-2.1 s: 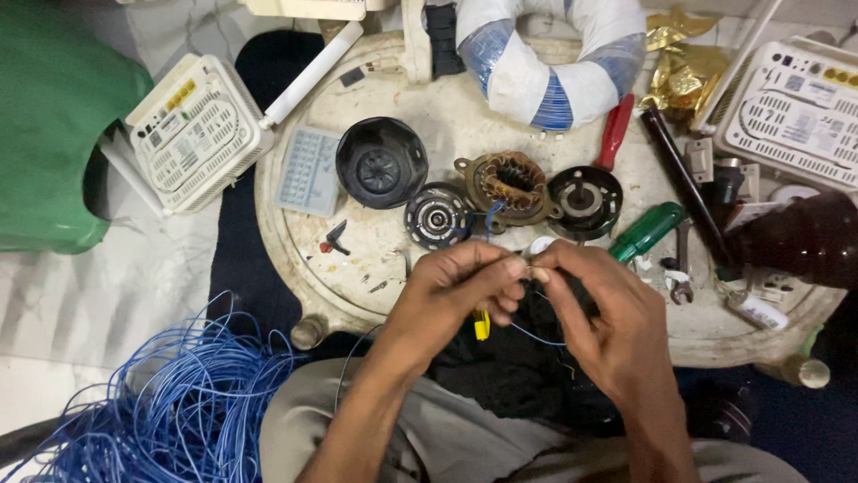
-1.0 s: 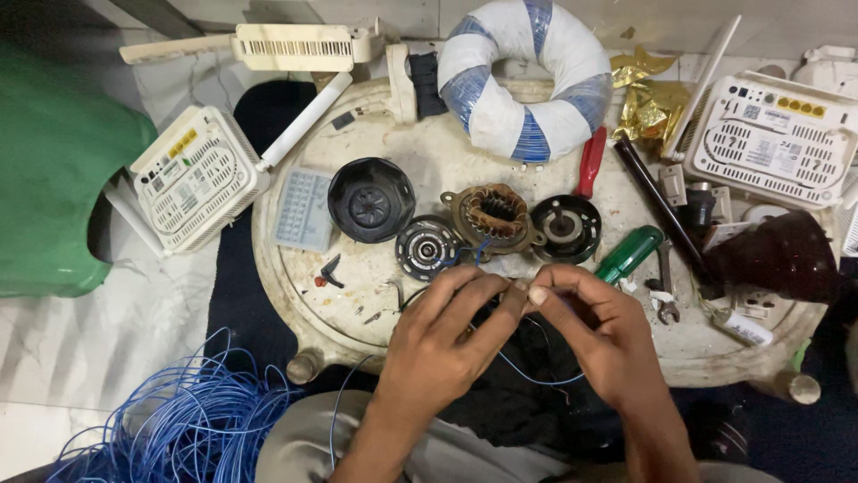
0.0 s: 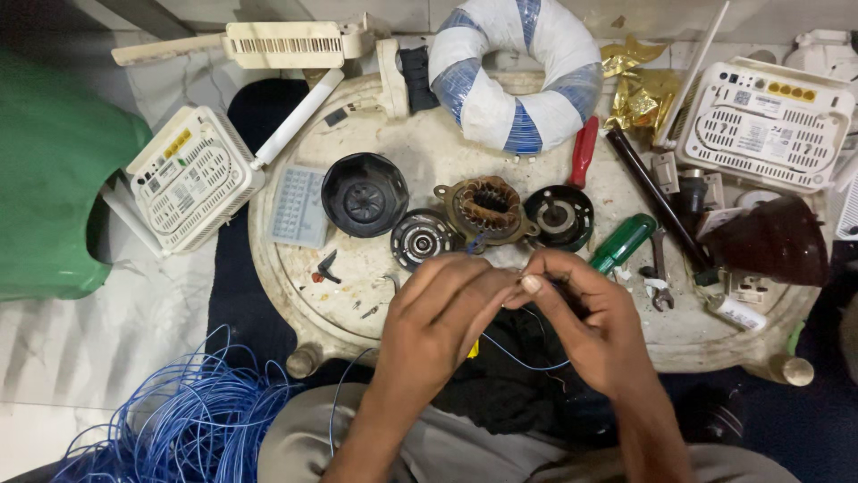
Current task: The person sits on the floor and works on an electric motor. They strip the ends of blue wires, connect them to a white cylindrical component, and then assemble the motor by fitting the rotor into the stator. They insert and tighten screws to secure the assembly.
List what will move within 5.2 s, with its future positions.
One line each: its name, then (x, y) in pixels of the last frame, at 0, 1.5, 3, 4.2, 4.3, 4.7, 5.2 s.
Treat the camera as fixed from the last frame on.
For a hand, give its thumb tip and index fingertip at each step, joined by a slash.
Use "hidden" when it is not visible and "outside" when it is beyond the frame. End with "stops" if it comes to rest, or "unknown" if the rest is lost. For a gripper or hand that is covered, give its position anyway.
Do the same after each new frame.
short blue wire: (520, 362) (513, 342) hidden hidden hidden hidden hidden
left hand: (507, 300)/(509, 271) (489, 283)/(491, 286) (509, 296)/(500, 278) (496, 291)/(481, 265) (493, 278)/(478, 268) (491, 277)/(500, 260) (498, 289)/(496, 280)
right hand: (528, 284)/(519, 282) (518, 290)/(520, 266) (526, 283)/(526, 275) (515, 289)/(522, 268) (511, 290)/(515, 270) (527, 286)/(523, 274) (519, 295)/(517, 277)

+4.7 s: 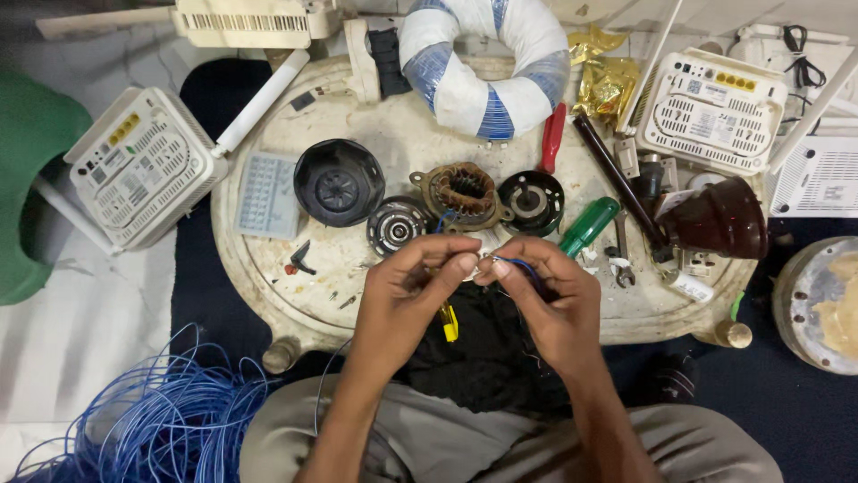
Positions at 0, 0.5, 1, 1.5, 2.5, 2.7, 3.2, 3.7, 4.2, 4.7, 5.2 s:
white cylindrical capacitor: (479, 255) hidden hidden hidden (481, 248) hidden hidden hidden hidden (466, 257) (457, 238)
short blue wire: (523, 267) (517, 271) (518, 266) (519, 266) (527, 268) (528, 269) (521, 282) (522, 278) (523, 274) (513, 303) (526, 258)
left hand: (467, 263)/(474, 244) (473, 274)/(471, 265) (474, 275)/(474, 262) (474, 278)/(472, 260) (474, 273)/(457, 254) (478, 266)/(475, 247) (471, 271)/(471, 257) (476, 276)/(476, 256) (479, 274)/(468, 258) (484, 272)/(472, 229) (458, 260)/(454, 215)
right hand: (501, 270)/(496, 257) (493, 278)/(491, 259) (495, 272)/(492, 256) (492, 272)/(489, 256) (492, 271)/(496, 254) (504, 262)/(503, 247) (495, 272)/(498, 253) (500, 272)/(505, 257) (503, 273)/(506, 258) (529, 253)/(525, 243) (514, 264)/(519, 250)

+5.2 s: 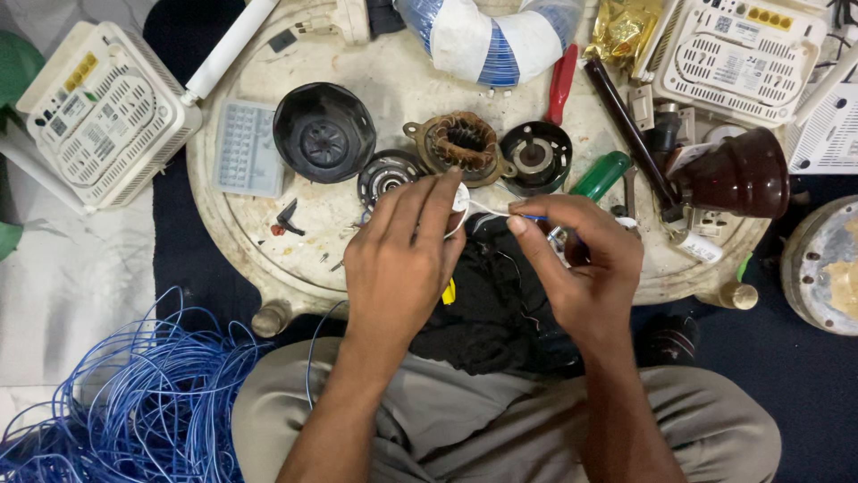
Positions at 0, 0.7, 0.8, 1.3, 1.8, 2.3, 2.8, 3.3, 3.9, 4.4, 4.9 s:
white cylindrical capacitor: (459, 199) (488, 214) (497, 211) (583, 190) (584, 176) (546, 176) (551, 174) (553, 170) (562, 178) (555, 178) (566, 173)
short blue wire: hidden hidden hidden (496, 286) (497, 292) (482, 314) (478, 320) (480, 319) (482, 322) (485, 321) (473, 317)
short blue wire: (534, 219) (512, 267) (496, 258) (481, 227) (492, 225) (479, 231) (484, 232) (484, 233) (481, 242) stops
left hand: (459, 223)/(455, 173) (488, 238)/(486, 184) (489, 244)/(485, 187) (431, 195)/(458, 171) (474, 216)/(472, 180) (466, 209)/(463, 188) (471, 215)/(474, 196) (475, 217)/(479, 197) (475, 213)/(474, 205) (469, 204)/(469, 197) (447, 189)/(463, 185)
right hand: (520, 226)/(526, 211) (491, 255)/(483, 193) (489, 243)/(479, 203) (561, 221)/(589, 166) (587, 183)/(581, 150) (528, 196)/(537, 152) (533, 192)/(542, 147) (513, 208)/(550, 141) (511, 212)/(555, 143) (512, 218)/(548, 146) (520, 213)/(560, 138)

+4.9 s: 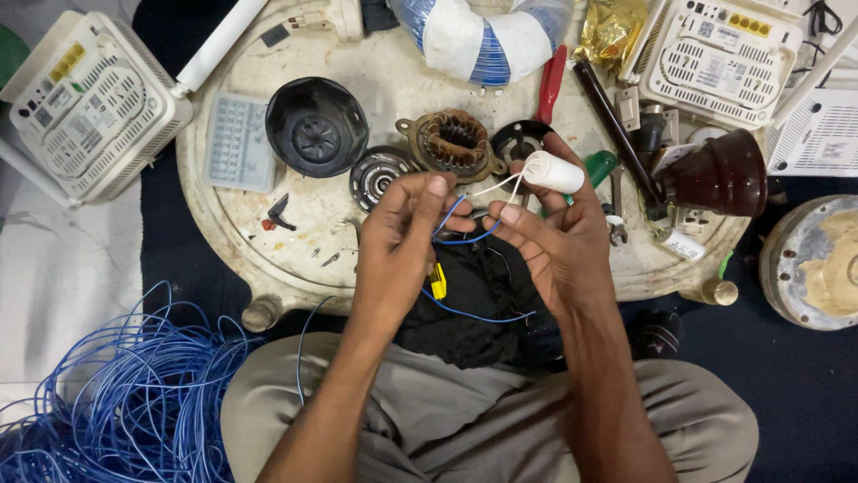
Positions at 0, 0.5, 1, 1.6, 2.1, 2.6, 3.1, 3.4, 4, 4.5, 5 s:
white cylindrical capacitor: (554, 173) (549, 171) (568, 166) (583, 159) (593, 153) (573, 166) (565, 176) (563, 175) (582, 171) (563, 173) (548, 186)
short blue wire: (463, 314) (455, 314) (462, 314) (452, 315) (446, 312) (410, 308) (423, 314) (429, 317) (429, 321) (470, 162) (465, 162)
short blue wire: (469, 240) (476, 244) (517, 235) (505, 271) (545, 271) (506, 233) (503, 228) (502, 233) (500, 232) (489, 221) (476, 218)
left hand: (438, 187)/(453, 183) (451, 208)/(450, 188) (499, 252)/(472, 188) (476, 243)/(485, 236) (483, 260)/(491, 269) (420, 182)/(454, 170) (471, 232)/(482, 199) (473, 242)/(488, 226) (484, 263)/(489, 239) (497, 234)/(484, 188) (495, 227)/(492, 201)
right hand: (509, 212)/(548, 139) (523, 204)/(546, 137) (581, 174)/(566, 134) (600, 172)/(578, 142) (611, 165)/(590, 147) (586, 176)/(575, 154) (571, 187)/(569, 163) (563, 188)/(566, 155) (580, 185)/(584, 144) (557, 185)/(568, 142) (547, 187)/(546, 151)

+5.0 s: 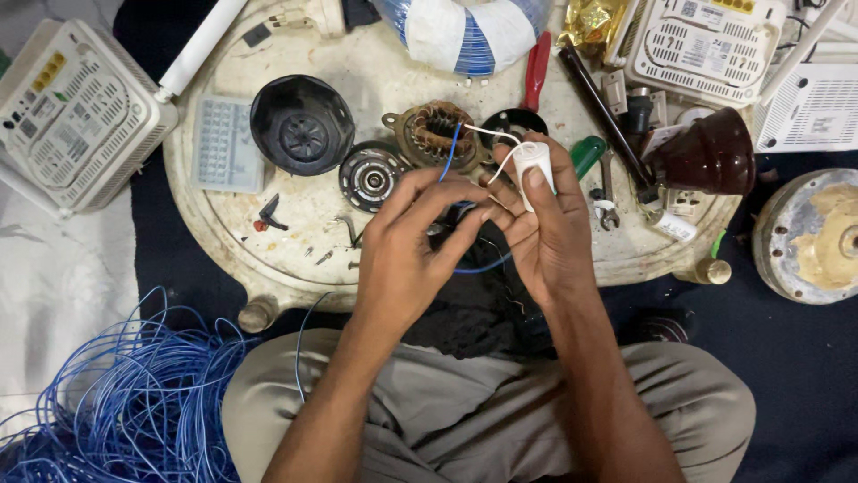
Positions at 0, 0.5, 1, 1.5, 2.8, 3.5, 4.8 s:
white cylindrical capacitor: (535, 172) (528, 170) (517, 177) (517, 175) (566, 170) (539, 181) (608, 171)
short blue wire: (450, 152) (455, 301) (460, 281) (455, 306) (463, 303) (462, 303) (469, 320)
short blue wire: (464, 207) (439, 214) (433, 216) (423, 220) (504, 243) (478, 265) (553, 305)
left hand: (482, 214)/(477, 189) (474, 208)/(465, 179) (463, 202)/(460, 180) (460, 202)/(455, 179) (469, 257)/(472, 213) (416, 186)/(447, 199) (476, 214)/(515, 219)
right hand: (533, 172)/(532, 136) (527, 175)/(519, 139) (509, 181)/(508, 147) (507, 184)/(509, 140) (594, 169)/(549, 149) (559, 174)/(532, 178) (648, 159)/(584, 149)

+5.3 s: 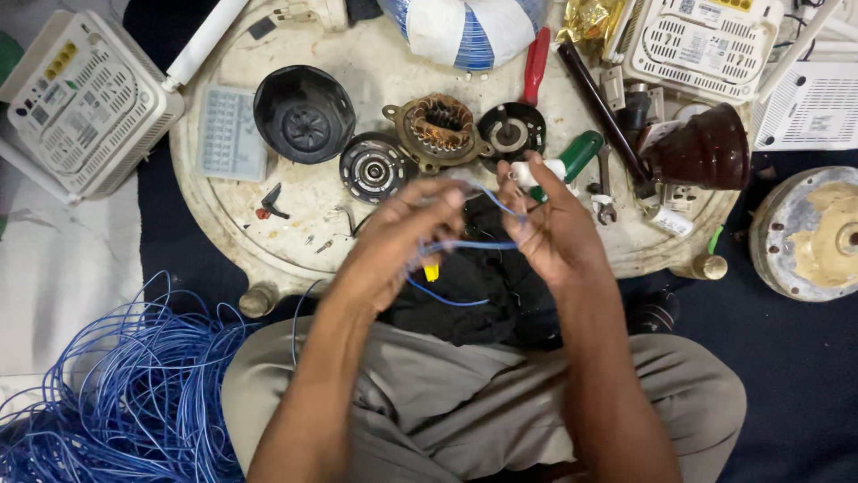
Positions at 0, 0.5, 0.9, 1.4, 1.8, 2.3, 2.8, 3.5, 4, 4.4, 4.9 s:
white cylindrical capacitor: (538, 173) (508, 188) (485, 206) (477, 209) (477, 209) (477, 209) (477, 209) (477, 209) (477, 209) (477, 209) hidden
short blue wire: (436, 295) (418, 300) stops
short blue wire: (476, 246) (440, 236) (441, 248) (451, 247) (451, 247) (451, 247) (451, 247) hidden hidden hidden hidden
motor stator with copper windings: (438, 129) (438, 129) (438, 129) (432, 132) (427, 146) (425, 160) (433, 155) (409, 156) (413, 150) (431, 149) (442, 156)
rotor with shaft in black end cap: (511, 136) (511, 136) (511, 136) (511, 136) (503, 151) (506, 149) (510, 147) (499, 146) (504, 128) (512, 133) (483, 136)
left hand: (454, 197)/(464, 192) (409, 195)/(412, 204) (417, 206)/(409, 199) (427, 174)/(428, 186) (420, 186)/(421, 192) (406, 196)/(407, 203) (387, 197)/(387, 198) (371, 193)/(373, 202) (373, 187)/(372, 197) (379, 194)/(377, 199) (413, 205)/(407, 205)
right hand: (535, 158)/(525, 155) (502, 180)/(498, 178) (488, 188)/(491, 183) (496, 198)/(497, 193) (501, 187)/(539, 180) (490, 199)/(543, 127) (487, 190)/(541, 127) (480, 194)/(530, 122) (486, 195)/(543, 119) (495, 210)/(547, 124) (482, 228)/(495, 145)

